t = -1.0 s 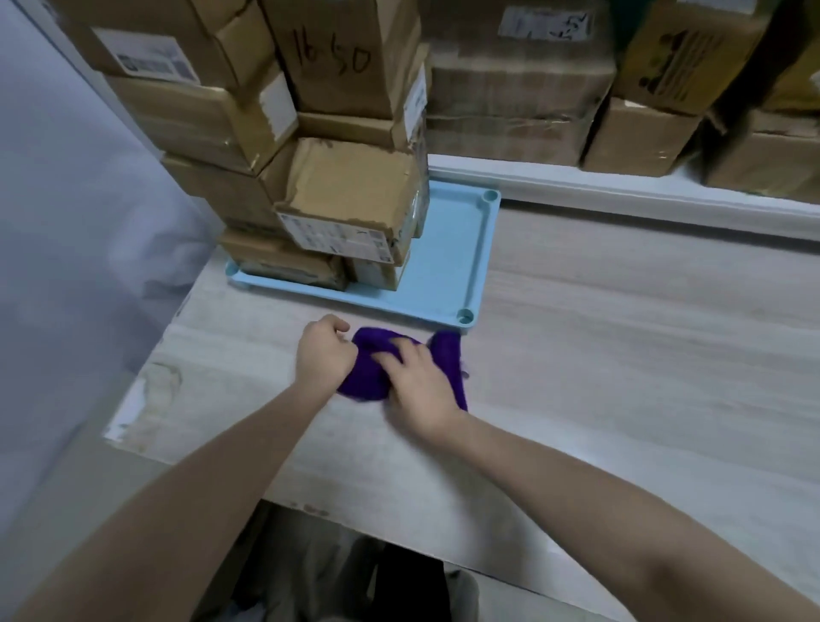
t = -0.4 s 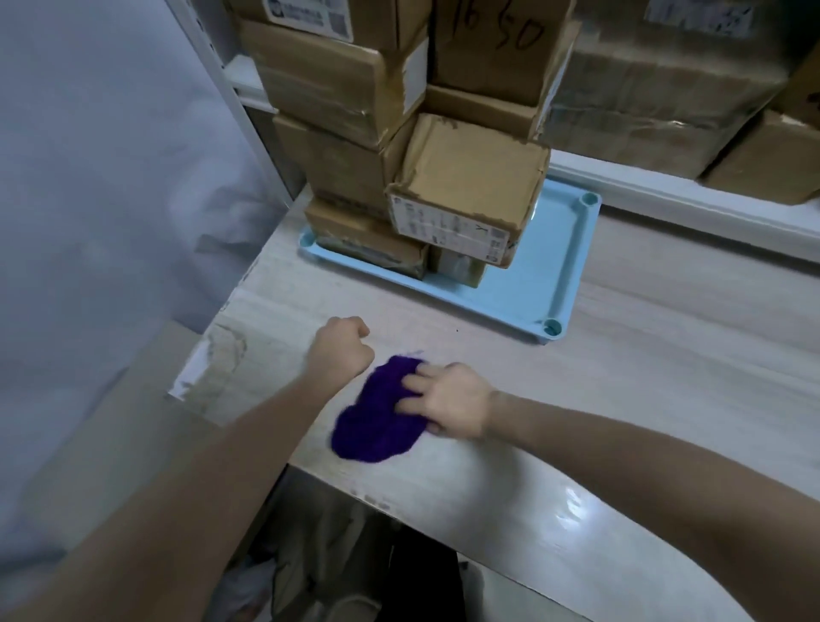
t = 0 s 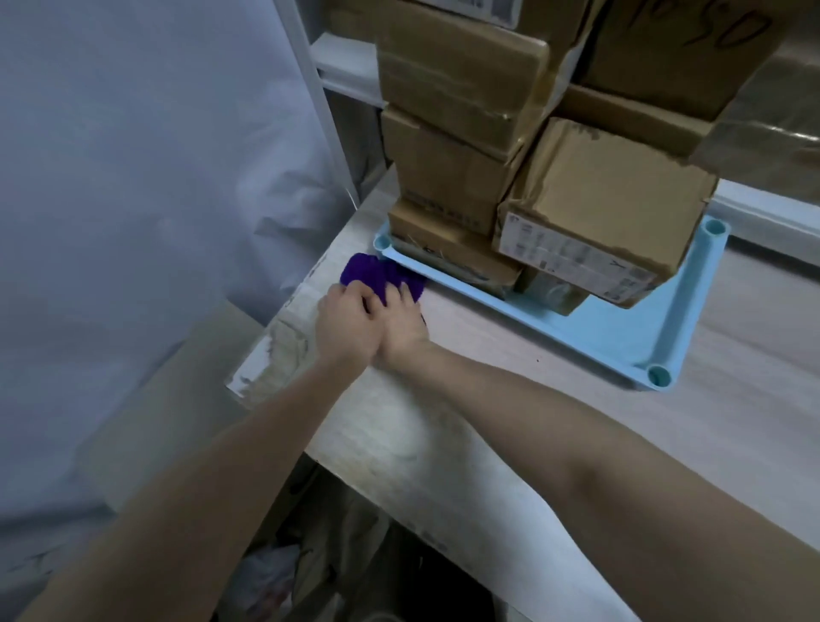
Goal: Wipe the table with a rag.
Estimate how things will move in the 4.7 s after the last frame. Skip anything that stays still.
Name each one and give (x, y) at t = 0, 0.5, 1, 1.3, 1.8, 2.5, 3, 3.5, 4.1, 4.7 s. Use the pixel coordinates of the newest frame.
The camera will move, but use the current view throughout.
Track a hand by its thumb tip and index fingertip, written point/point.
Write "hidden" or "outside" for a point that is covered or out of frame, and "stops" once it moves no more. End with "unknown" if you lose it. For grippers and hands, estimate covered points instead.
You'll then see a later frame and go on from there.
purple rag: (382, 278) (413, 465) (779, 598) outside outside outside outside outside outside outside
left hand: (364, 305)/(368, 295) (412, 383)/(398, 347) (686, 485)/(683, 447) (717, 432)/(715, 407) (745, 333)/(755, 315) outside outside outside outside (795, 406)/outside
right hand: (362, 333)/(365, 288) (429, 482)/(394, 481) outside (810, 505)/(785, 464) outside outside outside outside outside outside

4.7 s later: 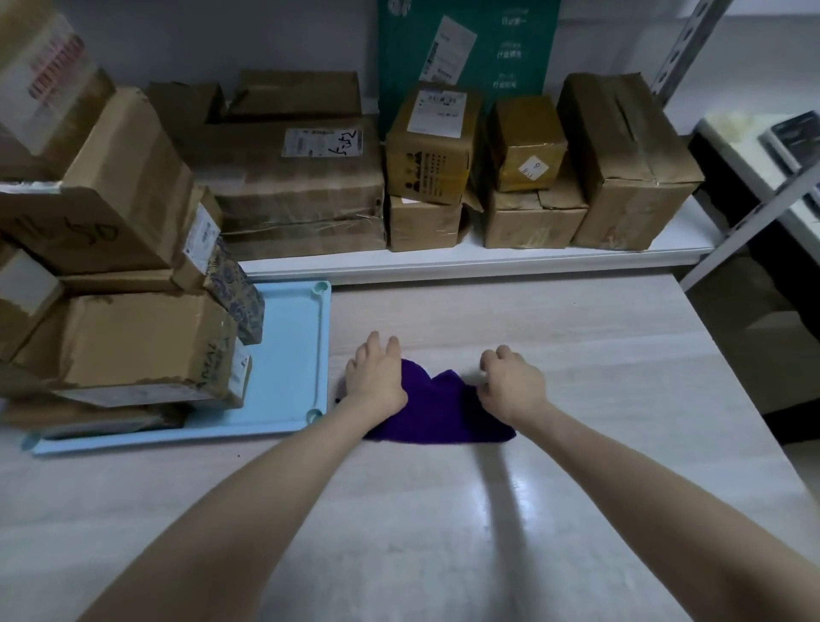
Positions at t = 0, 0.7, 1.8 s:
purple rag: (433, 407) (310, 309) (283, 340)
left hand: (388, 388)/(393, 342) (297, 319)/(272, 305) (296, 399)/(298, 361)
right hand: (482, 381)/(485, 366) (341, 292)/(319, 292) (313, 357)/(304, 360)

